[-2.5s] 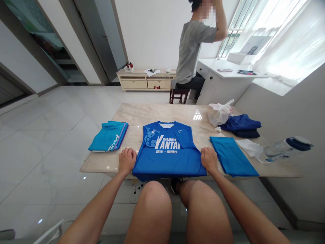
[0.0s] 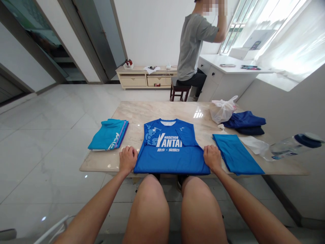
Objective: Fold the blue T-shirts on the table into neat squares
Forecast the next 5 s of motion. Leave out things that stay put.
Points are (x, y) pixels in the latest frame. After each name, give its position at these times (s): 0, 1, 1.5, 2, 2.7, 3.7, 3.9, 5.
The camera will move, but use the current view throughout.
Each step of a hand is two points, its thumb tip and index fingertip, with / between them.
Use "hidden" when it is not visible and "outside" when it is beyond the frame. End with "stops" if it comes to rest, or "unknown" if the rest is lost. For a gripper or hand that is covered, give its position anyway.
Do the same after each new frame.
left hand: (134, 150)/(134, 153) (135, 150)/(135, 153) (139, 138)/(139, 139) (154, 128)/(151, 123) (151, 116)/(150, 115) (142, 157)/(149, 158) (143, 157)/(149, 159) (142, 167)/(143, 168)
right hand: (206, 147)/(205, 151) (206, 147)/(205, 151) (205, 138)/(202, 140) (185, 128)/(184, 122) (187, 113)/(186, 112) (202, 156)/(196, 155) (202, 156)/(196, 156) (203, 161)/(199, 160)

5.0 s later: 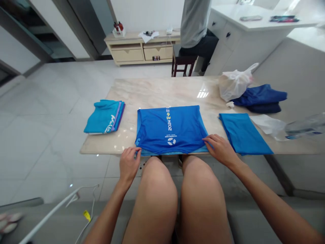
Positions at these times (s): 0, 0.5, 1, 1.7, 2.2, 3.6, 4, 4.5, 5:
left hand: (140, 149)/(142, 150) (139, 143)/(139, 144) (140, 142)/(139, 145) (137, 130)/(137, 132) (138, 112)/(140, 112) (136, 112)/(137, 113) (134, 112)/(135, 111) (140, 110)/(135, 114) unknown
right hand: (206, 142)/(201, 141) (204, 144)/(200, 143) (205, 143)/(200, 143) (206, 135)/(203, 135) (194, 117)/(192, 115) (193, 118)/(191, 118) (193, 118)/(191, 118) (204, 112)/(202, 112) (197, 107)/(198, 109)

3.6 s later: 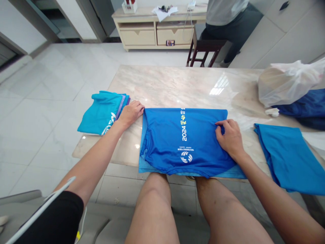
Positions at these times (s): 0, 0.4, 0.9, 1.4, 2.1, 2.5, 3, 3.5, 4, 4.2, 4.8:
royal blue marathon T-shirt: (188, 141) (187, 141) (182, 140) (182, 139) (185, 138) (185, 139) (183, 139) (190, 144) (183, 139) (180, 136) (178, 139)
right hand: (218, 127)/(214, 125) (218, 127)/(214, 125) (233, 120)/(229, 118) (223, 110)/(223, 113) (221, 112)/(221, 115) (225, 109)/(226, 106) (212, 117)/(214, 107) (283, 118)/(272, 111) (261, 138)/(250, 134) (242, 125)/(238, 125) (220, 106)/(224, 99)

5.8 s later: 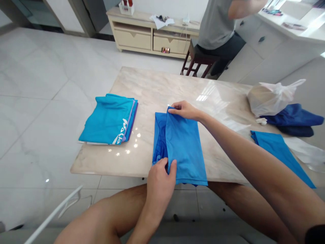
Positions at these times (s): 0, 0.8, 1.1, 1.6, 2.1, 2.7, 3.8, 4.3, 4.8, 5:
royal blue marathon T-shirt: (179, 147) (170, 146) (175, 149) (172, 149) (170, 148) (166, 145) (169, 144) stops
left hand: (172, 160)/(171, 170) (151, 165)/(151, 172) (154, 164)/(155, 171) (148, 167)/(148, 176) (143, 168)/(141, 179) (163, 128)/(159, 117) (157, 175)/(158, 175) stops
right hand: (166, 111)/(169, 115) (147, 113)/(148, 114) (152, 114)/(154, 115) (151, 111)/(153, 111) (183, 115)/(185, 115) (173, 129)/(172, 118) (176, 183)/(178, 185) (176, 177)/(178, 181) (172, 175)/(172, 172) (173, 173)/(172, 172)

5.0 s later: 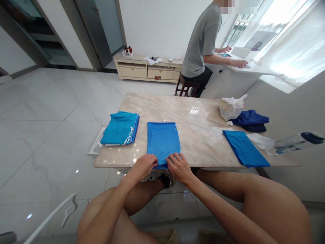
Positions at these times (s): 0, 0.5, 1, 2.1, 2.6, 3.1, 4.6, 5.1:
left hand: (155, 164)/(156, 165) (155, 164)/(156, 165) (155, 164)/(156, 165) (158, 161)/(157, 163) (156, 164)/(157, 165) (157, 164)/(157, 164) (159, 141)/(151, 145) (163, 133)/(156, 136)
right hand: (168, 162)/(167, 162) (167, 166)/(166, 163) (171, 167)/(169, 164) (170, 164)/(171, 161) (167, 167)/(169, 162) (167, 164)/(167, 161) (171, 143)/(177, 145) (181, 133)/(184, 138)

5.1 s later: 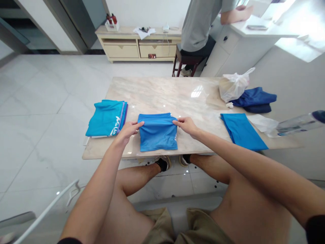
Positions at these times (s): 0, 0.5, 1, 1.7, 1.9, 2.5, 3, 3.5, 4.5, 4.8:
royal blue marathon T-shirt: (158, 131) (168, 118) (167, 131) (167, 134) (167, 134) (167, 132) (170, 135) (166, 124) (166, 136) (165, 137)
left hand: (149, 122)/(144, 126) (148, 111)/(142, 114) (147, 113)/(145, 118) (152, 135)/(147, 138) (154, 137)/(151, 138) (164, 143)/(169, 136) (156, 138)/(162, 134) (150, 103)/(152, 102) (153, 151)/(153, 152) (152, 152)/(151, 156)
right hand: (170, 121)/(174, 126) (192, 108)/(194, 112) (185, 110)/(191, 116) (180, 140)/(187, 143) (181, 140)/(187, 142) (177, 135)/(182, 137) (185, 131)/(186, 127) (178, 103)/(179, 101) (183, 140)/(187, 140) (176, 132)/(182, 133)

